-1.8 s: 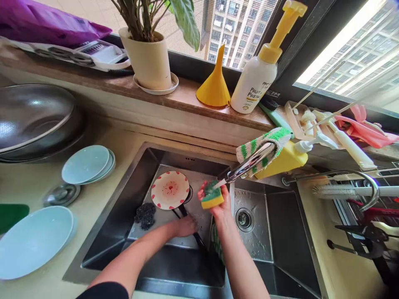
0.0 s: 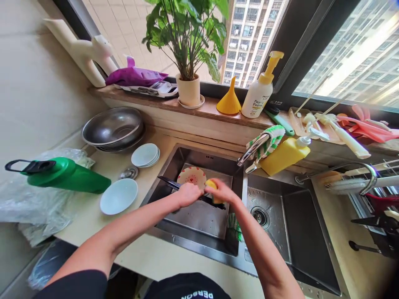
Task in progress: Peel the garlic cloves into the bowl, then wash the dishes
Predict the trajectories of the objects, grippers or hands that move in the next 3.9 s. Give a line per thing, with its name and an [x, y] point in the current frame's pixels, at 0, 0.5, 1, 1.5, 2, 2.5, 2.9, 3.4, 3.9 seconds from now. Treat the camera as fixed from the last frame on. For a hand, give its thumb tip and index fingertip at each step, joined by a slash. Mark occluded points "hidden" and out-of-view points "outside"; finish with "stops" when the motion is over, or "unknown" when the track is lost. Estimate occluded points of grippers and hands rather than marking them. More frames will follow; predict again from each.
bunch of black chopsticks: [190, 192] [211, 176] [199, 192] [182, 215] [189, 199] [195, 211] [191, 215] [189, 216] [196, 197]
yellow and green sponge: [213, 189] [220, 194] [209, 207] [211, 171] [212, 184] [211, 189] [214, 180] [195, 195] [198, 182]
left hand: [199, 195]/[198, 197] [203, 182]/[203, 177] unknown
right hand: [211, 187]/[210, 185] [214, 197]/[215, 194] [198, 209]/[203, 203] [204, 175]/[203, 174] [218, 173]/[212, 174] [207, 176]/[210, 178] [205, 180]/[212, 174] [198, 188]/[199, 185] [199, 184]/[202, 174]

